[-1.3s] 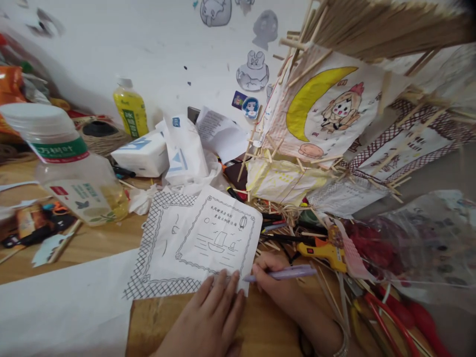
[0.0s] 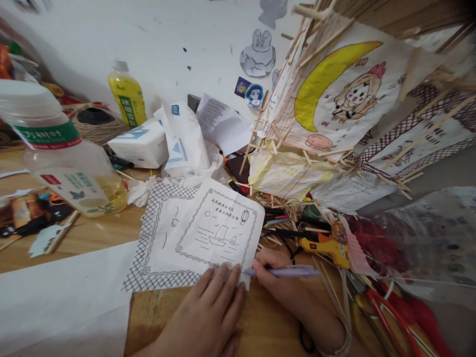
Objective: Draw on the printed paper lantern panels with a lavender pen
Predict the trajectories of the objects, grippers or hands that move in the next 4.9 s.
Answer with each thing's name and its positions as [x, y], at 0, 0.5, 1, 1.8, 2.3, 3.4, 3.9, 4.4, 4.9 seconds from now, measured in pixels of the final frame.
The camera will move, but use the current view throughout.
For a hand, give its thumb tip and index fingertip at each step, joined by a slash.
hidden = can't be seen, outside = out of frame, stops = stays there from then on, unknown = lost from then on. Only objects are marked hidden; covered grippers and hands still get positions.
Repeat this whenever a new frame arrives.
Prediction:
paper panel with wide crosshatched border: [164, 236] [164, 236] [164, 236] [164, 236] [162, 243] [162, 243] [162, 243] [160, 247] [160, 247]
left hand: [223, 329]/[246, 289] [223, 328]/[246, 290] [223, 327]/[246, 289] [235, 326]/[245, 289] [249, 327]/[246, 295] [248, 330]/[246, 294] stops

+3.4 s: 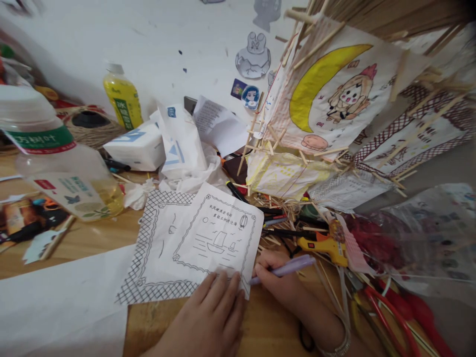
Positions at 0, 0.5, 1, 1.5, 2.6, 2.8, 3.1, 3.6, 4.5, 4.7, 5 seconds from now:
paper panel with sailboat print: [218, 238] [218, 238] [216, 242] [217, 242] [216, 242] [216, 242] [215, 242] [215, 242] [215, 242] [215, 242] [211, 251]
paper panel with wide crosshatched border: [160, 246] [160, 246] [158, 250] [158, 251] [158, 251] [158, 251] [158, 251] [158, 251] [158, 251] [158, 251] [151, 263]
right hand: [257, 269]/[265, 279] [257, 270]/[267, 281] [255, 263]/[266, 278] [255, 264]/[265, 275] [257, 269]/[265, 280] [260, 262]/[266, 277] [257, 259]/[266, 274] [255, 259]/[266, 273] [260, 261]/[267, 276] stops

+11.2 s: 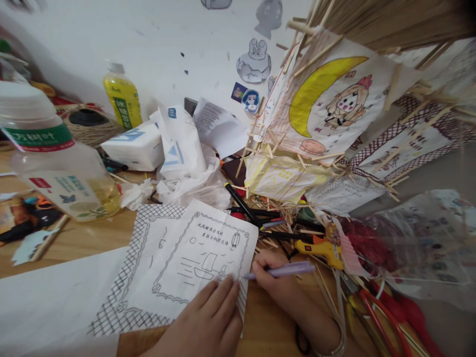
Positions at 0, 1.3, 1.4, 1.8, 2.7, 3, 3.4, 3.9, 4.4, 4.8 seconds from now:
lavender pen: [279, 272] [282, 276] [280, 279] [283, 276] [279, 283] [279, 282] [281, 279] [283, 270] [279, 281] [278, 281]
paper panel with sailboat print: [207, 261] [202, 271] [200, 274] [200, 272] [198, 275] stops
paper panel with wide crosshatched border: [147, 266] [140, 278] [134, 280] stops
left hand: [241, 333]/[238, 311] [241, 346]/[244, 315] [241, 349]/[243, 317] [242, 329]/[242, 306] [241, 332]/[240, 310] [241, 334]/[241, 311] [240, 332]/[241, 310] [242, 332]/[242, 310] [243, 331]/[243, 305] [242, 328]/[243, 306]
right hand: [253, 264]/[262, 278] [258, 256]/[257, 253] [256, 259]/[255, 256] [253, 262]/[262, 281] [249, 268]/[261, 286] [253, 267]/[262, 283] [255, 263]/[264, 280] [261, 257]/[267, 275] [250, 268]/[260, 285] [249, 267]/[260, 286]

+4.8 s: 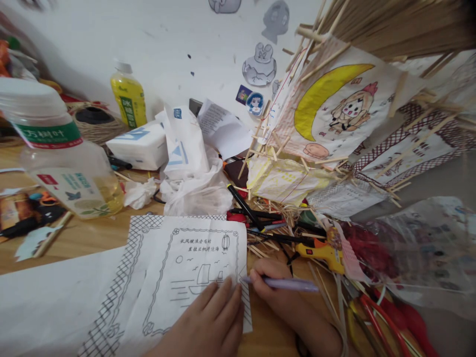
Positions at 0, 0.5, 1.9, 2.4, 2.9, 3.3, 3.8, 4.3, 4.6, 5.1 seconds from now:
left hand: [243, 331]/[243, 308] [243, 335]/[243, 312] [243, 336]/[244, 306] [243, 333]/[244, 306] [242, 340]/[244, 308] [243, 345]/[245, 314] [240, 347]/[243, 319] [242, 343]/[244, 316] [241, 347]/[244, 319] [239, 343]/[246, 310]
right hand: [250, 269]/[261, 288] [257, 264]/[266, 280] [254, 270]/[262, 287] [258, 264]/[265, 280] [254, 272]/[261, 289] [252, 275]/[261, 294] [254, 274]/[261, 293] [258, 267]/[265, 286] [259, 264]/[265, 281] [252, 273]/[260, 292]

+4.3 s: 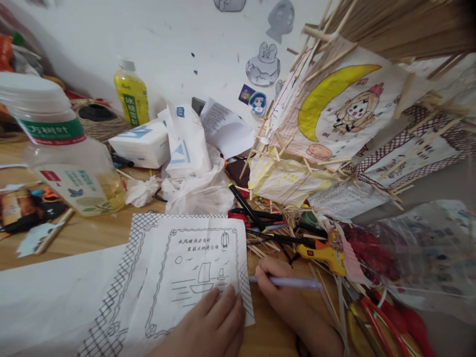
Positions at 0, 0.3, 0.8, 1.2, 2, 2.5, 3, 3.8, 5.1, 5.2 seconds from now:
left hand: [242, 344]/[244, 317] [241, 347]/[244, 319] [239, 344]/[246, 310] [242, 339]/[243, 312] [242, 339]/[244, 311] [242, 336]/[245, 311] [241, 339]/[244, 312] [242, 335]/[245, 310] [244, 338]/[246, 301] [244, 338]/[245, 302]
right hand: [258, 267]/[266, 286] [260, 264]/[266, 282] [253, 273]/[261, 293] [252, 273]/[261, 292] [258, 267]/[264, 284] [260, 264]/[265, 283] [254, 277]/[262, 298] [257, 270]/[264, 289] [253, 278]/[262, 297] [254, 278]/[263, 297]

